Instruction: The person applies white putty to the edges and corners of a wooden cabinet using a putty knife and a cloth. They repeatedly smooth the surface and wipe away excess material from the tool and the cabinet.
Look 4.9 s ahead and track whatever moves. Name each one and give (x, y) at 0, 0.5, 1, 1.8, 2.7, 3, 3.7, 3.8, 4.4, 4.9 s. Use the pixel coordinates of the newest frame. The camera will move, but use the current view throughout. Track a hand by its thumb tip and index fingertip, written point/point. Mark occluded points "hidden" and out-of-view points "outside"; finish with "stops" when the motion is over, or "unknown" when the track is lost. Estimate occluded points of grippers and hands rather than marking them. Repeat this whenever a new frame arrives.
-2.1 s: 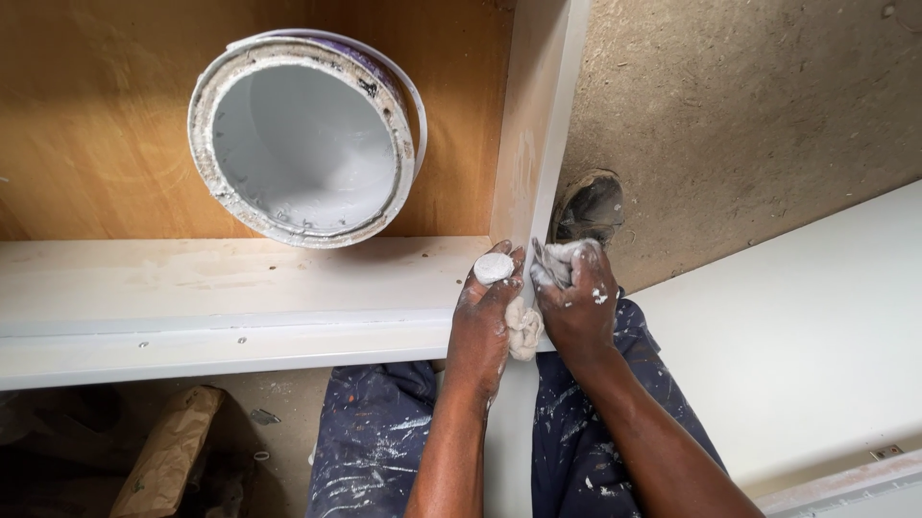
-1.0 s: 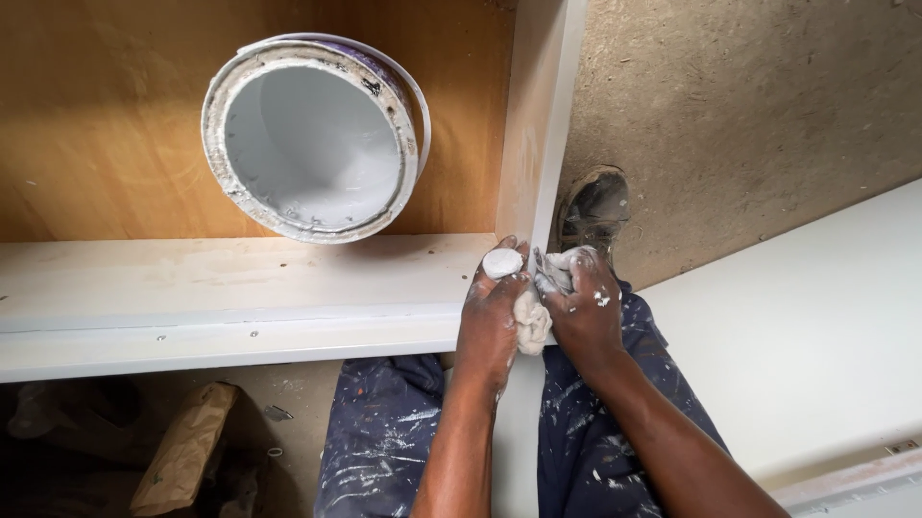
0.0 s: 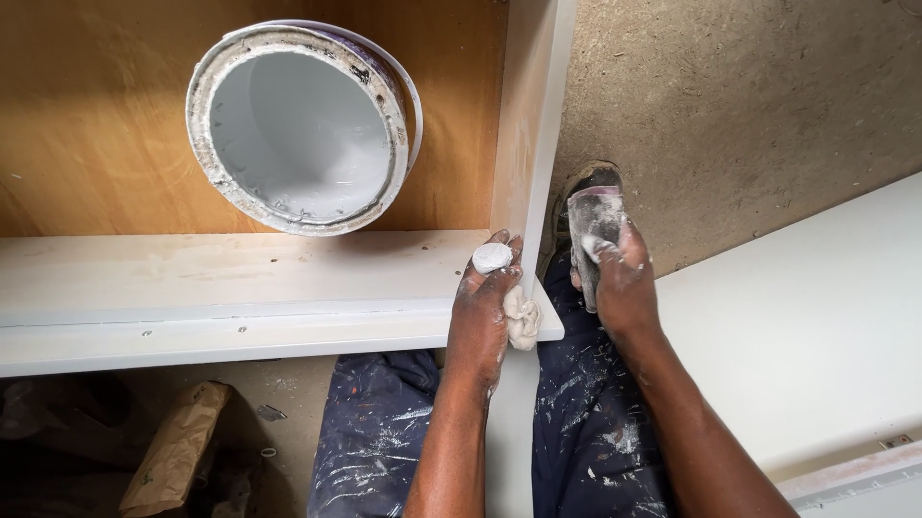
folded gray sandpaper: (594, 235) (573, 236) (569, 191) (565, 194) (556, 184) (554, 182) (562, 176) (550, 230) (555, 197) (546, 214)
left hand: (514, 272)/(509, 237) (515, 273)/(509, 236) (512, 273)/(507, 237) (515, 273)/(509, 238) (521, 270)/(514, 235) (517, 268)/(516, 236) (523, 264)/(525, 245) (523, 258)/(529, 249) (520, 260)/(525, 258) (511, 281)/(517, 243)
right hand: (593, 243)/(614, 222) (568, 230)/(576, 244) (555, 194)/(574, 196) (554, 213)/(564, 202) (545, 200)/(560, 184) (534, 204)/(555, 180) (567, 204)/(580, 173) (543, 241)/(561, 220) (547, 210)/(565, 186) (538, 229)/(555, 199)

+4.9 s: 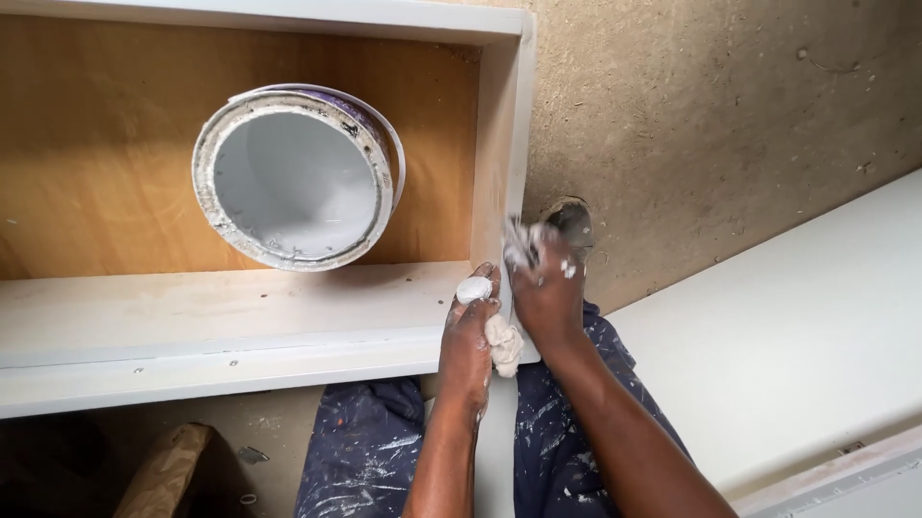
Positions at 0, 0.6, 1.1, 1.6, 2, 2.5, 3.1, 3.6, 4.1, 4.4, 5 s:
folded gray sandpaper: (519, 246) (528, 235) (564, 181) (525, 290) (518, 275) (513, 292) (522, 262) (519, 316) (524, 194) (534, 138) (533, 97)
wadded white cloth pad: (494, 325) (492, 325) (484, 326) (488, 322) (490, 324) (491, 321) (487, 321) (483, 316) (483, 313) (485, 306) (496, 304)
left hand: (487, 309)/(493, 273) (495, 288)/(502, 276) (485, 301)/(481, 268) (488, 299)/(488, 264) (491, 295)/(495, 273) (491, 297)/(494, 271) (486, 301)/(483, 266) (481, 297)/(481, 262) (482, 293)/(476, 258) (482, 289)/(484, 246) (492, 285)/(493, 247)
right hand: (512, 260)/(526, 233) (519, 244)/(531, 225) (550, 161)/(557, 148) (525, 300)/(542, 281) (501, 271)/(516, 272) (496, 293)/(510, 288) (503, 259)/(517, 256) (509, 324)/(518, 316) (522, 200)/(535, 175) (528, 135)/(574, 96) (539, 61)/(541, 81)

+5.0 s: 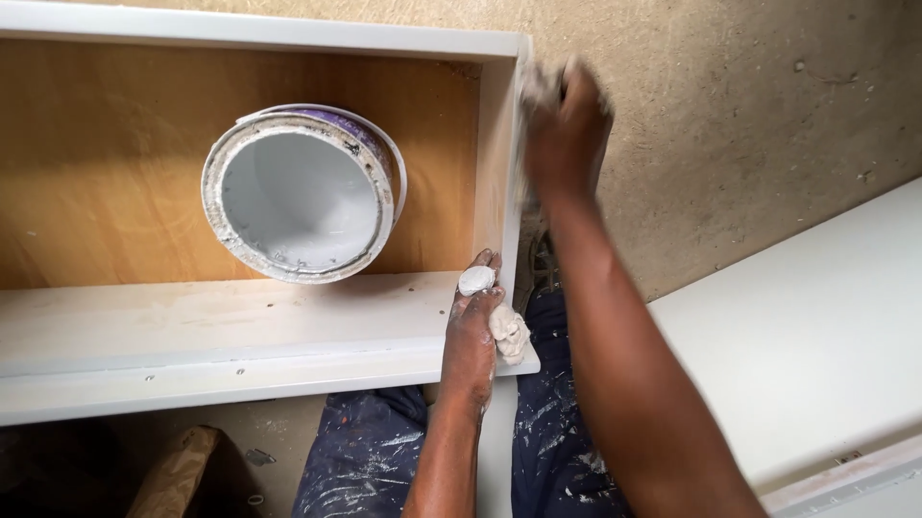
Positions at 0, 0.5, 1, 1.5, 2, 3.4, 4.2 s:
folded gray sandpaper: (536, 115) (554, 72) (523, 236) (527, 267) (565, 245) (512, 244) (347, 263)
wadded white cloth pad: (498, 315) (503, 317) (435, 314) (430, 319) (448, 306) (514, 320) (409, 290)
left hand: (495, 297)/(496, 259) (499, 299)/(499, 259) (425, 293)/(425, 264) (415, 300)/(413, 271) (437, 287)/(430, 265) (512, 298)/(527, 306) (435, 312)/(378, 267)
right hand: (542, 81)/(544, 100) (558, 34)/(556, 26) (520, 195)/(516, 202) (513, 243)/(512, 233) (521, 235)/(541, 192) (511, 196)/(508, 205) (403, 309)/(404, 289)

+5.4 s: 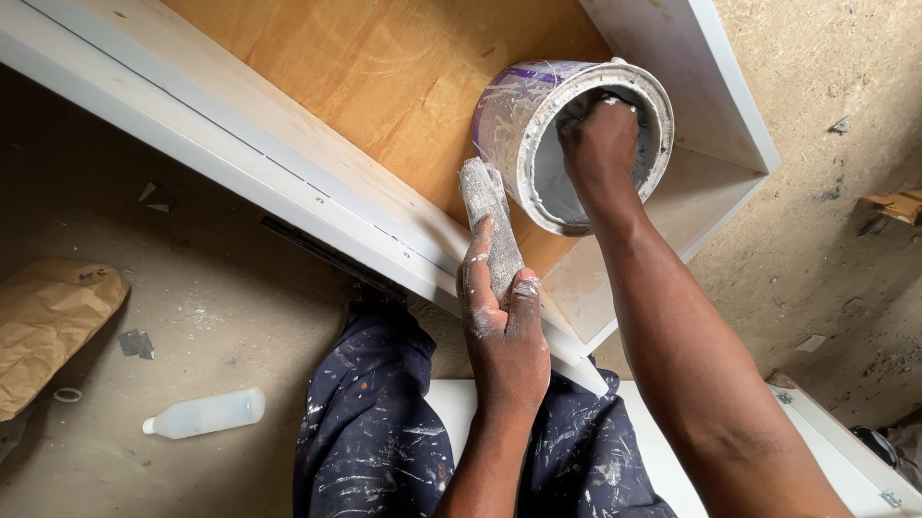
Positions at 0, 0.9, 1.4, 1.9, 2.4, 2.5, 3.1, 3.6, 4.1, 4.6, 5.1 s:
wadded white cloth pad: hidden (593, 200) (574, 201) (570, 203) (611, 232) (612, 239) (551, 197) (599, 251) (609, 213) (614, 236) (615, 219)
left hand: (528, 278)/(494, 223) (527, 285)/(460, 231) (530, 294)/(464, 239) (527, 294)/(462, 237) (521, 309)/(462, 245) (524, 309)/(464, 245) (518, 314)/(469, 247) (515, 308)/(465, 243) (517, 309)/(471, 242) (526, 303)/(470, 244) (529, 301)/(475, 240)
right hand: (574, 121)/(582, 112) (603, 201)/(593, 191) (583, 185)/(579, 195) (567, 203)/(562, 200) (612, 204)/(618, 214) (612, 201)/(616, 216) (552, 208)/(560, 197) (614, 212)/(591, 217) (618, 212)/(625, 198) (617, 235)/(617, 237) (626, 203)/(617, 199)

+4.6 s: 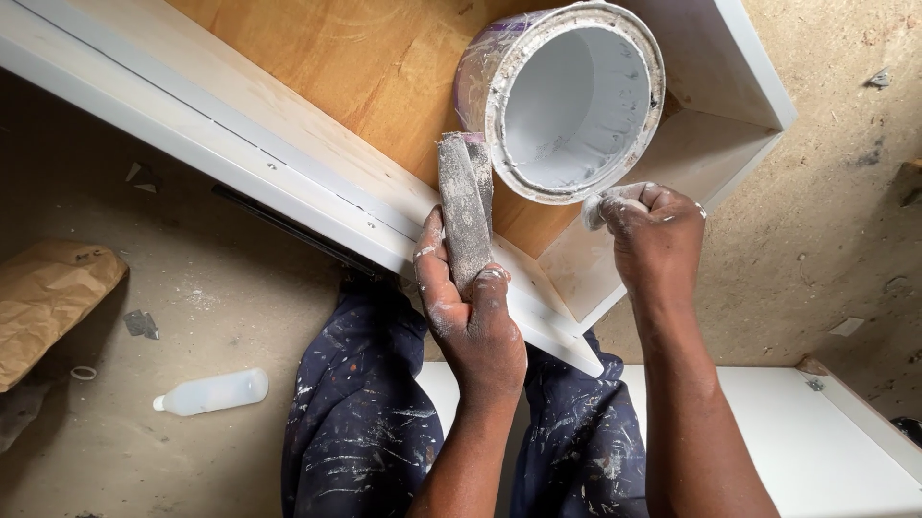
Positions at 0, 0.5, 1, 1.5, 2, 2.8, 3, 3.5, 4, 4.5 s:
folded gray sandpaper: (467, 209) (469, 209) (461, 194) (461, 191) (467, 194) (467, 200) (462, 201) (469, 200) (509, 222) (601, 258)
wadded white cloth pad: (601, 210) (598, 190) (586, 160) (574, 134) (559, 171) (554, 177) (589, 206) (617, 205) (619, 245) (725, 269)
left hand: (498, 279)/(441, 217) (500, 277)/(446, 213) (485, 267)/(448, 199) (485, 268)/(448, 194) (489, 268)/(453, 200) (490, 274)/(454, 204) (486, 276)/(446, 206) (491, 279)/(455, 203) (524, 289)/(480, 220) (598, 320)/(570, 249)
right hand: (604, 209)/(604, 211) (610, 172)/(602, 169) (553, 104)/(553, 85) (603, 95)/(569, 114) (571, 162)/(562, 163) (555, 167)/(556, 173) (587, 159)/(571, 176) (631, 168)/(600, 171) (627, 235)/(619, 214) (744, 263)/(748, 250)

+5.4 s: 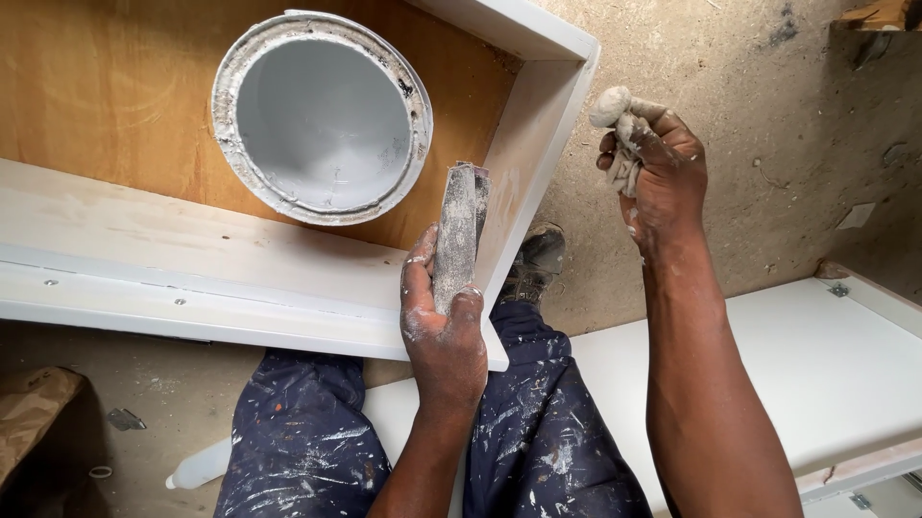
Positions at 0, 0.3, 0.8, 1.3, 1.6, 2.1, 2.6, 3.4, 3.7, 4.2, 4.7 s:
folded gray sandpaper: (461, 236) (462, 235) (462, 231) (463, 226) (461, 226) (460, 230) (448, 232) (396, 239) (391, 247) (381, 244) (391, 240)
wadded white cloth pad: (618, 129) (610, 113) (613, 62) (598, 66) (592, 99) (566, 154) (619, 55) (508, 280) (535, 228) (483, 319) (621, 84)
left hand: (470, 299)/(436, 232) (469, 300)/(440, 235) (468, 296)/(440, 230) (469, 294)/(440, 226) (466, 293)/(438, 224) (464, 300)/(438, 229) (457, 302)/(429, 230) (411, 302)/(376, 241) (404, 308)/(370, 250) (398, 303)/(361, 246) (401, 309)/(373, 241)
right hand: (629, 116)/(627, 110) (619, 106)/(629, 92) (627, 49)/(626, 57) (611, 48)/(611, 51) (600, 94)/(605, 96) (570, 150)/(574, 152) (629, 52)/(636, 48) (513, 284)/(509, 284) (533, 248)/(536, 234) (488, 336)/(489, 331) (643, 92)/(644, 78)

